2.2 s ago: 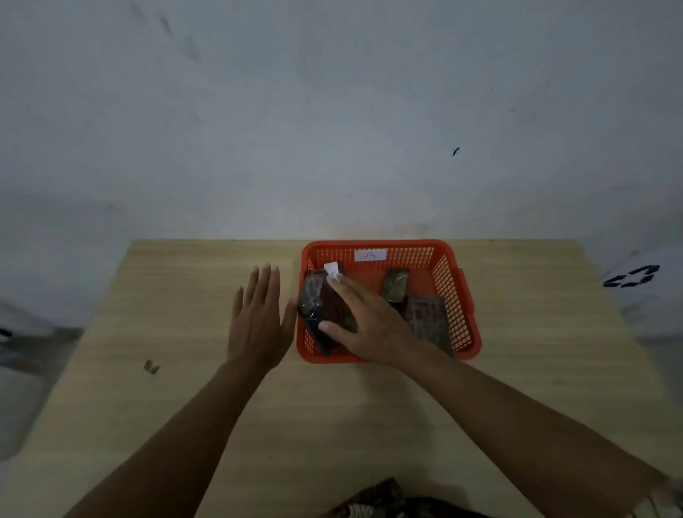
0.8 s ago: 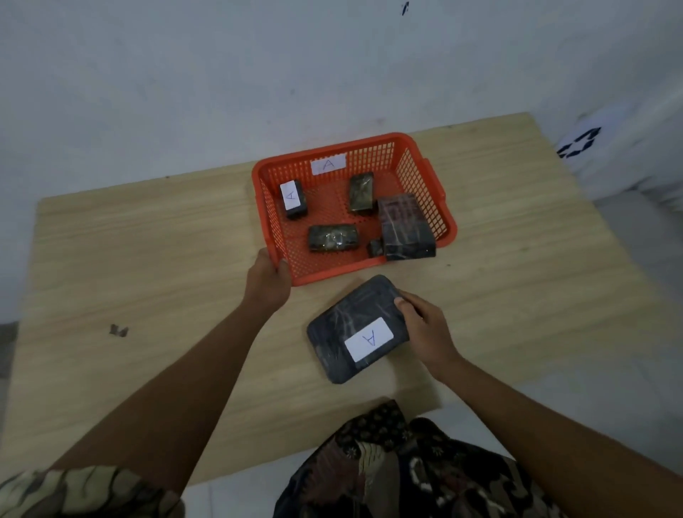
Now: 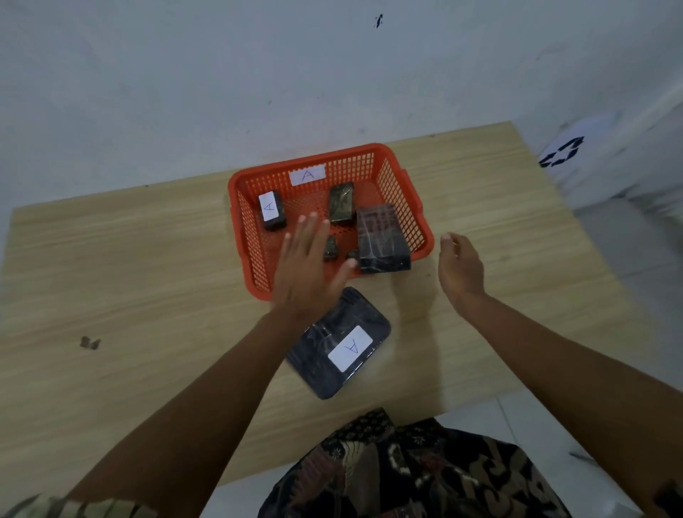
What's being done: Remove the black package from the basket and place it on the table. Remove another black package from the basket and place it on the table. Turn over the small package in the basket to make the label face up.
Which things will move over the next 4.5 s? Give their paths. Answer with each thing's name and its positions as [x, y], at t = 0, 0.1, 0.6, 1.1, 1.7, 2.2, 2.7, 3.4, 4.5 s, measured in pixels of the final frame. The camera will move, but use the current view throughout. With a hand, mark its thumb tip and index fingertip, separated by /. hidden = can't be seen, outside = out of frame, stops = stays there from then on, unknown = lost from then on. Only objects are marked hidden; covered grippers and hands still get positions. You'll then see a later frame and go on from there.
long rectangular black package: [382, 238] [382, 238] [371, 234] [221, 272] [239, 298] [228, 284] [219, 288] stops
small black package: [272, 209] [272, 209] [272, 209] [272, 209] [272, 209] [272, 209] [269, 200] [285, 203] [266, 193]
small shiny camouflage package: [330, 247] [330, 247] [330, 247] [330, 247] [330, 247] [330, 247] [330, 247] [330, 247] [301, 236]
left hand: [354, 260]/[326, 216] [390, 276]/[367, 220] [377, 256]/[356, 240] [213, 298]/[223, 306] [254, 319]/[251, 345] [243, 297]/[216, 295] [241, 205]/[231, 208] [237, 209]/[247, 224] [238, 210]/[247, 227]
right hand: [449, 236]/[445, 235] [440, 220]/[439, 218] [414, 201]/[402, 213] [416, 204]/[408, 211] [418, 203]/[411, 211] [377, 209]/[380, 186] [277, 194]/[274, 188] [283, 219]/[281, 196] [298, 251]/[296, 232]

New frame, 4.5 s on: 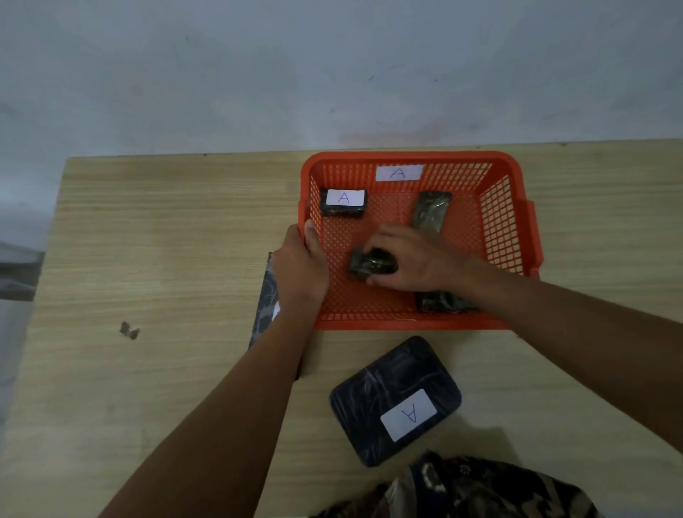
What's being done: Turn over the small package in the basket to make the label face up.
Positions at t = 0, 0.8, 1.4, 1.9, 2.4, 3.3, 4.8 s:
small shiny camouflage package: [375, 262] [386, 231] [348, 232] stops
small olive wrapped package: [430, 213] [430, 213] [430, 213] [430, 213] [429, 214] [442, 208] [394, 202]
right hand: [368, 279]/[368, 252] [389, 233]/[387, 229] [349, 245]/[367, 220] [358, 227]/[375, 211] [409, 240]/[423, 204] [434, 213]/[444, 197] [412, 223]/[397, 194]

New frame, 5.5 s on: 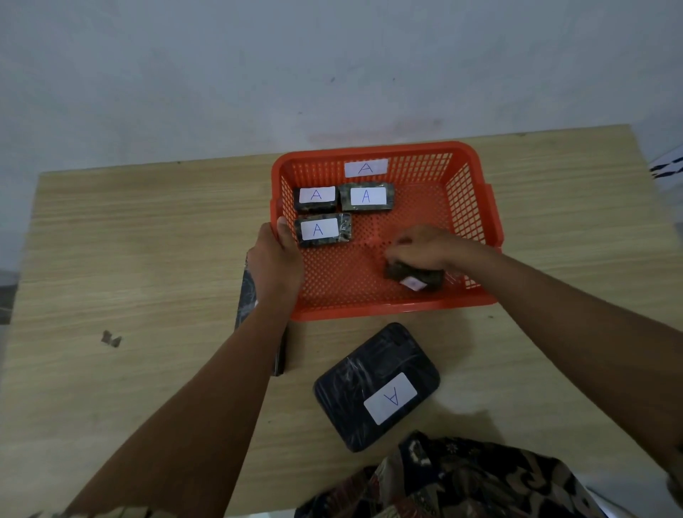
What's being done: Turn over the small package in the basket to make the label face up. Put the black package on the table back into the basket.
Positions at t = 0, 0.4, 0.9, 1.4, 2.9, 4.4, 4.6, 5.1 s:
wide rounded black package: [377, 387] [377, 387] [377, 387] [377, 387] [375, 396] [419, 250] [420, 234] [413, 243]
small dark package with tiny label: [414, 274] [383, 216] [379, 224] stops
left hand: [279, 218]/[287, 238] [280, 217]/[288, 238] [280, 218]/[287, 237] [280, 216]/[288, 236] [361, 319]/[347, 297] [347, 312]/[330, 308] stops
right hand: [384, 254]/[390, 260] [376, 206]/[367, 205] [372, 243]/[374, 197] [383, 246]/[381, 211] [389, 362]/[379, 333] [423, 244]/[478, 176] [442, 223]/[472, 164] [442, 236]/[466, 208]

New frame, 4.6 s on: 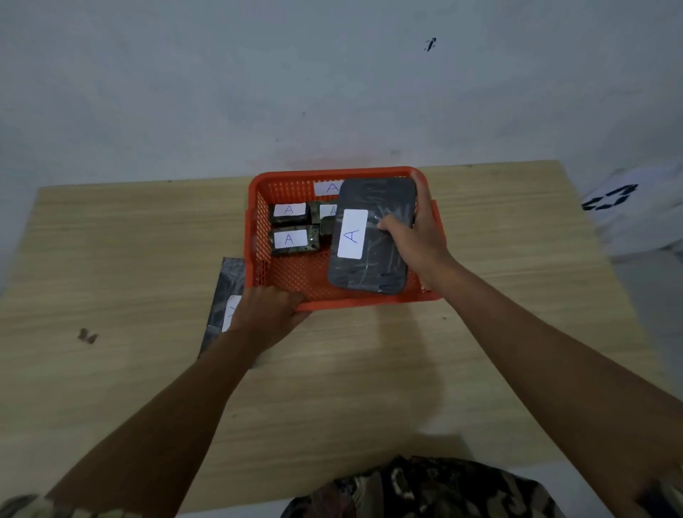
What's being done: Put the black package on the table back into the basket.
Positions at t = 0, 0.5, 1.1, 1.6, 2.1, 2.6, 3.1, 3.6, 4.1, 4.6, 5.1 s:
wide rounded black package: [371, 235] [368, 245] [332, 266] [315, 274] stops
long rectangular black package: [226, 309] [226, 309] [226, 309] [226, 309] [226, 309] [232, 323] [259, 348] [281, 358] [300, 355] [342, 279] [391, 235]
left hand: [310, 306]/[296, 304] [312, 305]/[297, 307] [301, 293]/[287, 272] [254, 242]/[254, 251] [255, 245]/[260, 257] [260, 248]/[260, 260] [256, 250]/[262, 262] [257, 251]/[262, 261] [258, 251]/[260, 259] [256, 250]/[254, 233] [385, 322]/[371, 292]
right hand: [387, 223]/[411, 177] [389, 237]/[411, 215] [356, 271]/[363, 253] [334, 269]/[345, 265] [294, 317]/[295, 317] [234, 338]/[256, 327] [259, 352]/[278, 332] [287, 384]/[301, 330] [301, 364]/[309, 329] [352, 276]/[353, 268] [406, 242]/[414, 225]

